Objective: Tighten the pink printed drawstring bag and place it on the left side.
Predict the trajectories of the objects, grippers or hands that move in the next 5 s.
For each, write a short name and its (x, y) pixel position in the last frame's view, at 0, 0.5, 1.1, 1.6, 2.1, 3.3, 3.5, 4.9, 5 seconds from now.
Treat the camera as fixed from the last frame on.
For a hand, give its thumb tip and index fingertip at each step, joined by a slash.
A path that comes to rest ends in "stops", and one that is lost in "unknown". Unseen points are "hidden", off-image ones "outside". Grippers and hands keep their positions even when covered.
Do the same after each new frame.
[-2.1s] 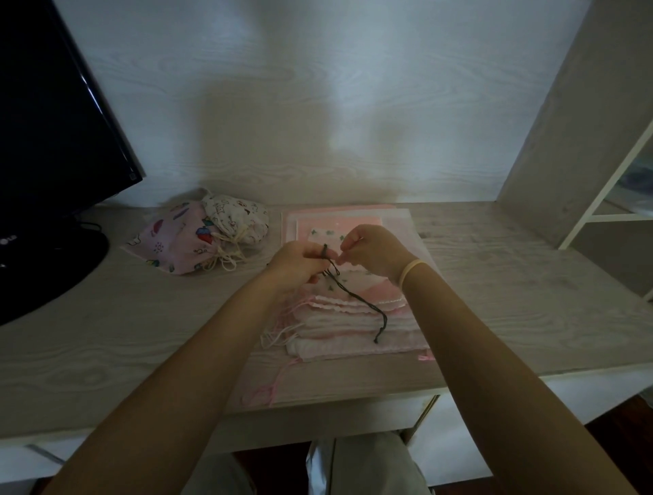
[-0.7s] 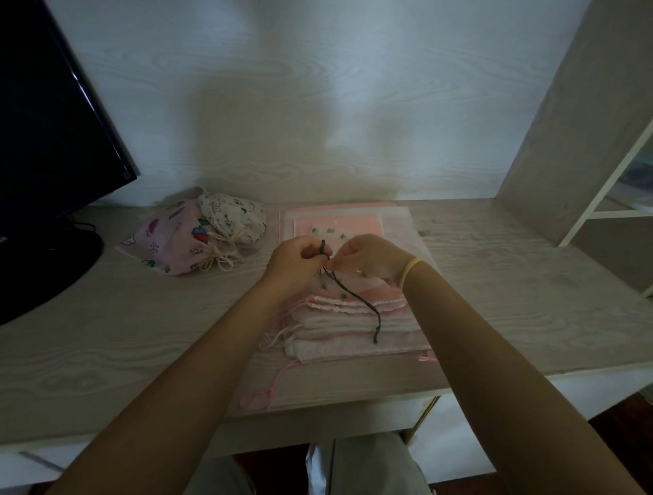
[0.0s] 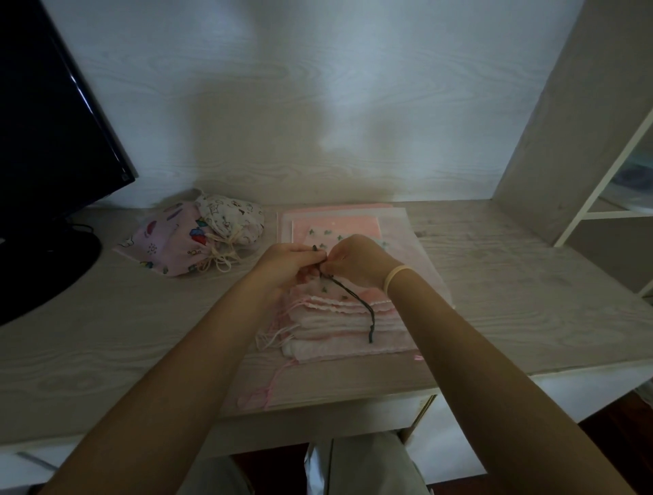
translucent printed bag with green drawstring: (337, 269) (337, 270) (337, 267) (335, 268) (339, 262) (333, 256) (333, 255) (338, 265) (338, 265)
left hand: (323, 259)/(324, 257) (324, 264)/(324, 254) (321, 252)/(322, 245) (323, 254)/(323, 248) (321, 253)/(321, 253) (315, 265)/(312, 248) (318, 267)/(315, 261) (330, 244)/(333, 249) (329, 251)/(332, 257)
right hand: (322, 261)/(336, 270) (332, 258)/(336, 265) (330, 263)/(328, 256) (325, 258)/(324, 263) (362, 214)/(371, 229) (338, 261)/(336, 262) (339, 258)/(338, 261) (333, 257)/(348, 271) (336, 252)/(343, 267)

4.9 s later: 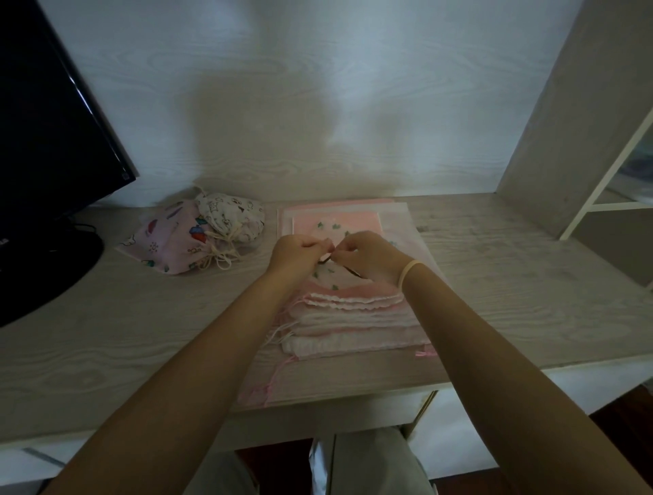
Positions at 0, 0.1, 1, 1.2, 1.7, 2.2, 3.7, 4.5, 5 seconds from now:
translucent printed bag with green drawstring: (338, 261) (338, 261) (338, 263) (337, 260) (336, 260) (334, 262) (336, 259) (327, 251) (341, 249)
left hand: (330, 240)/(333, 245) (329, 247)/(333, 253) (321, 253)/(320, 257) (313, 253)/(324, 257) (322, 250)/(314, 247) (326, 259)/(322, 250) (325, 258)/(323, 252) (298, 270)/(294, 278) (337, 282)/(341, 266)
right hand: (333, 253)/(349, 267) (336, 247)/(343, 263) (331, 256)/(328, 254) (341, 250)/(338, 253) (329, 261)/(332, 255) (332, 252)/(330, 248) (331, 256)/(326, 264) (350, 248)/(349, 249) (346, 244)/(346, 247)

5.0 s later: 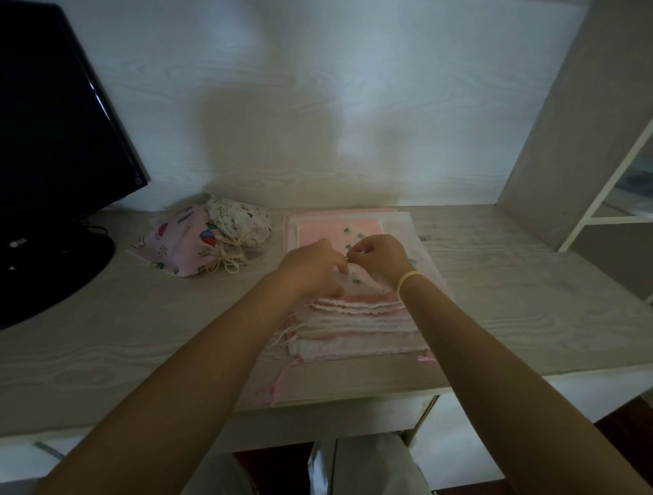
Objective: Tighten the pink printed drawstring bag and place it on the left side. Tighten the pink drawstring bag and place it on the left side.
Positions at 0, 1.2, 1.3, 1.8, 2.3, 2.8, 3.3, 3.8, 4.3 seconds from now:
translucent printed bag with green drawstring: (347, 255) (231, 217) (232, 218) (249, 218) (241, 224) stops
pink drawstring bag: (341, 227) (341, 227) (341, 227) (341, 227) (341, 227) (341, 227) (348, 262) (343, 255) (342, 254)
left hand: (342, 287)/(347, 272) (216, 220)/(224, 207) (221, 234)/(227, 224) (234, 223)/(240, 201) (330, 305)/(316, 301) (315, 289)/(292, 291) (311, 266)/(313, 275) (282, 268)/(288, 278) (278, 274)/(285, 284)
right hand: (352, 250)/(351, 254) (235, 220)/(247, 220) (234, 226)/(240, 232) (272, 249)/(283, 255) (338, 284)/(348, 290) (342, 289)/(348, 288) (388, 279)/(386, 272) (389, 290)/(383, 280) (392, 292)/(388, 278)

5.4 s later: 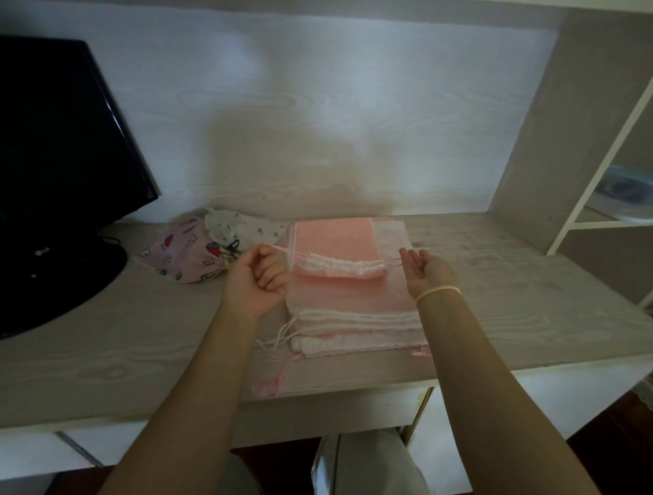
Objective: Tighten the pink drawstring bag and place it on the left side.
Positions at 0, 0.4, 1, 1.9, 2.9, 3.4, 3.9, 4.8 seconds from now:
pink drawstring bag: (337, 247) (336, 259) (333, 248) (327, 254) (332, 259) (330, 264) (330, 262) (328, 275)
left hand: (275, 248)/(270, 254) (293, 253)/(281, 268) (257, 250)/(267, 240) (291, 256)/(287, 274) (310, 234)/(302, 243) (312, 244)/(306, 264) (333, 261)/(329, 264) (347, 267)/(344, 277)
right hand: (417, 255)/(412, 249) (386, 252)/(380, 241) (409, 245)/(412, 236) (355, 258)/(374, 273) (357, 245)/(363, 249) (343, 242)/(354, 263) (340, 272)/(342, 275) (324, 236)/(326, 244)

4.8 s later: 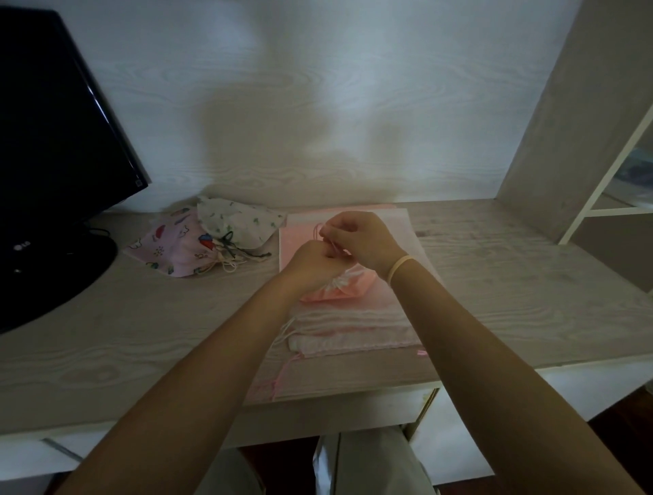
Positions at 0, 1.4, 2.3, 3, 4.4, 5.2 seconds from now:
left hand: (348, 261)/(345, 271) (337, 261)/(343, 253) (320, 253)/(329, 246) (321, 255)/(324, 245) (284, 243)/(298, 252) (255, 230)/(258, 235)
right hand: (324, 228)/(326, 236) (331, 268)/(342, 275) (334, 263)/(333, 260) (327, 267)/(325, 256) (352, 223)/(354, 245) (325, 283)/(333, 254)

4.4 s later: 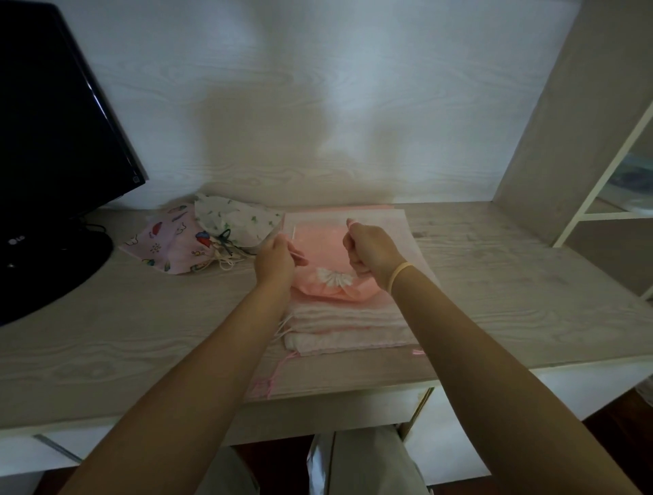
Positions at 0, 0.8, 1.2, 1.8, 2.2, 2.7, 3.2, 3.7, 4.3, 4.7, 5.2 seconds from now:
pink drawstring bag: (329, 262) (326, 260) (330, 252) (328, 254) (333, 250) (349, 256) (335, 257) (325, 253) (331, 258) stops
left hand: (282, 241)/(296, 251) (253, 228)/(257, 232) (308, 274)/(319, 257) (308, 261)/(289, 275) (340, 242)/(339, 264) (326, 248)/(335, 248) (327, 254)/(333, 242) (336, 259)/(332, 275) (318, 250)/(323, 260) (316, 250)/(323, 253) (319, 245)/(314, 244)
right hand: (350, 222)/(352, 244) (323, 282)/(331, 253) (330, 273)/(333, 256) (342, 280)/(342, 278) (339, 280)/(340, 276) (348, 264)/(367, 263) (338, 249)/(359, 250) (324, 234)/(326, 247) (327, 257)/(326, 252) (332, 257)/(335, 255) (326, 264)/(329, 255)

